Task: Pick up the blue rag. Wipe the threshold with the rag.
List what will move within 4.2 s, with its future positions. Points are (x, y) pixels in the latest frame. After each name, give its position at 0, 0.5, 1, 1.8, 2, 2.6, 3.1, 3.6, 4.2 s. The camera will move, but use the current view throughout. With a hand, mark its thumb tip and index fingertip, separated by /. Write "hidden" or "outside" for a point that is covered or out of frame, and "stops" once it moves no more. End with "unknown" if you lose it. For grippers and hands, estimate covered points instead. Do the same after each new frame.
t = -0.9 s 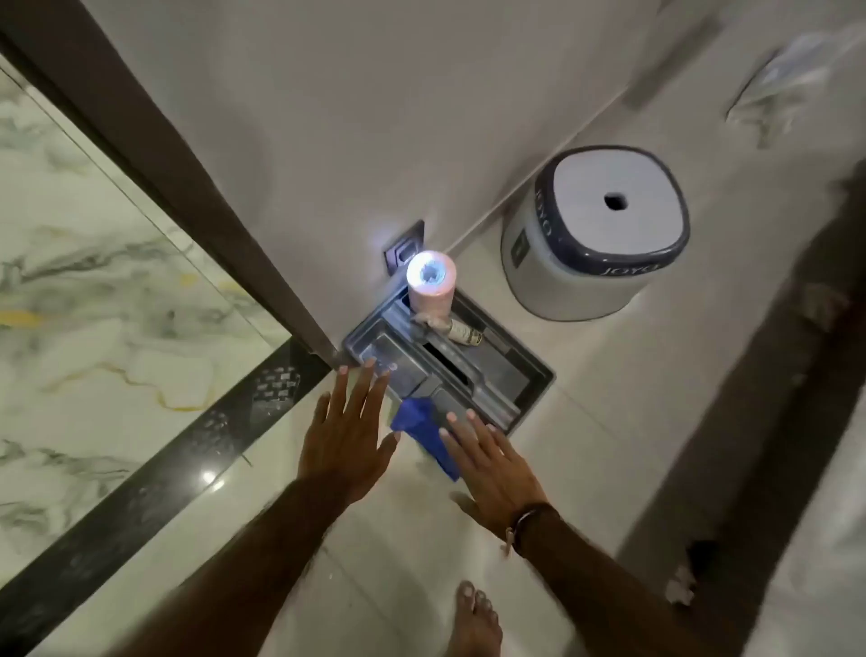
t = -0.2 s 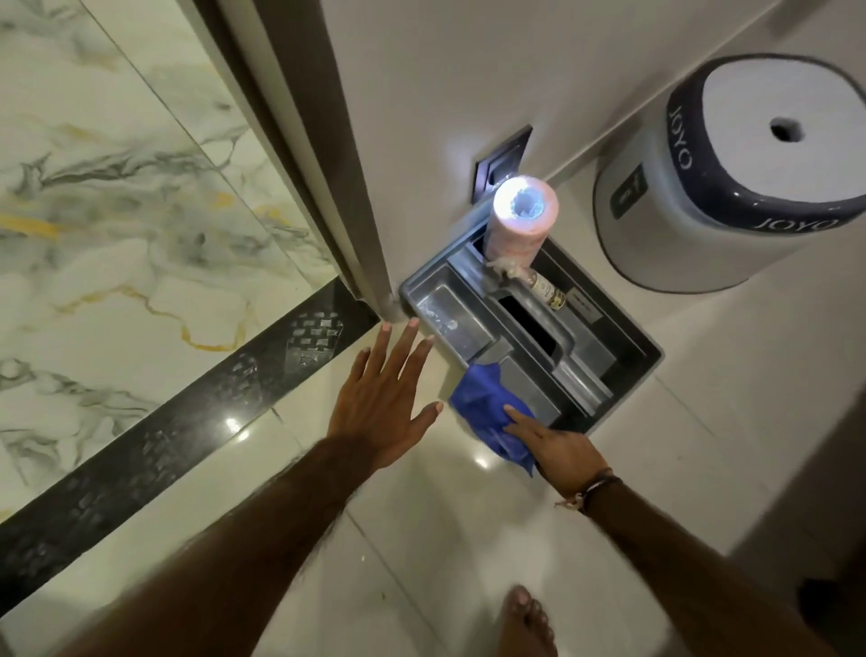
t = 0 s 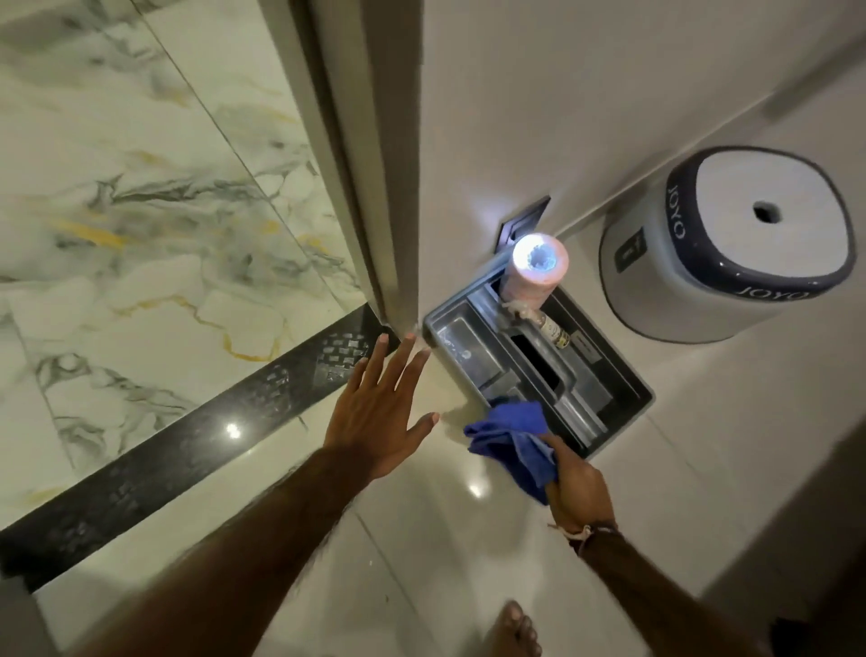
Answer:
blue rag: (516, 443) (394, 511) (339, 334) (319, 375) (307, 383) (212, 441) (96, 534) (131, 487) (329, 388)
left hand: (433, 410)/(414, 344) (248, 477)/(219, 404) (271, 435)/(243, 397) (291, 433)/(261, 410) (278, 453)/(246, 430) (220, 516)/(179, 503) (168, 573)/(116, 572) (170, 581)/(121, 581) (238, 518)/(197, 504)
right hand: (535, 464)/(536, 450) (418, 450)/(418, 451) (358, 375)/(345, 353) (308, 388)/(300, 359) (278, 402)/(269, 374) (193, 463)/(173, 442) (82, 567)/(56, 555) (109, 522)/(88, 502) (308, 395)/(299, 370)

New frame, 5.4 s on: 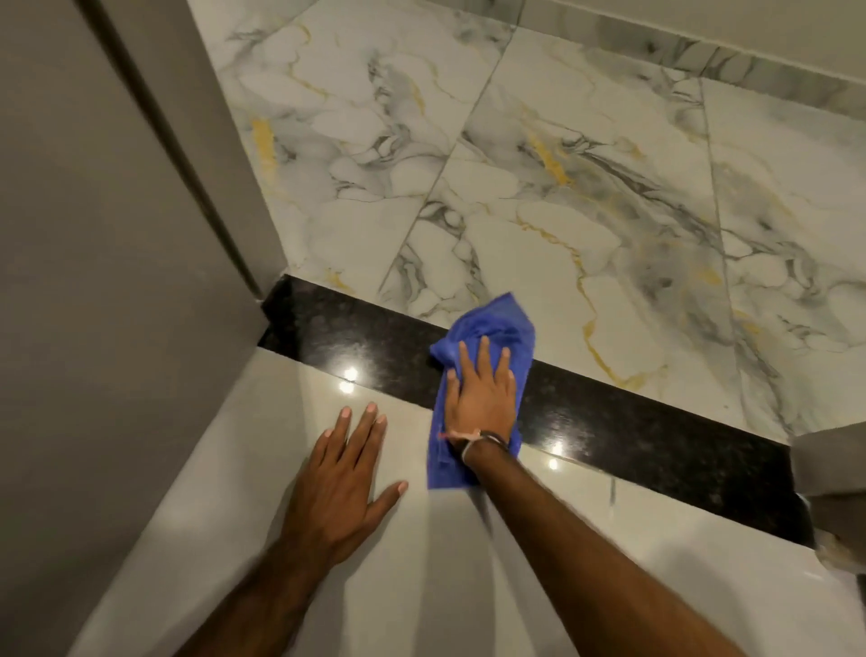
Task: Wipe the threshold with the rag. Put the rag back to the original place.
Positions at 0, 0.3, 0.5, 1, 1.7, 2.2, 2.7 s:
blue rag: (482, 379) (369, 352) (371, 356) (646, 442) (773, 494) outside outside
left hand: (398, 479)/(373, 418) (331, 472)/(298, 414) (329, 468)/(293, 412) (462, 488)/(445, 423) (608, 474)/(601, 405) outside outside
right hand: (443, 375)/(456, 344) (347, 353)/(351, 322) (344, 369)/(341, 336) (635, 439)/(638, 413) (793, 489)/(783, 501) outside outside

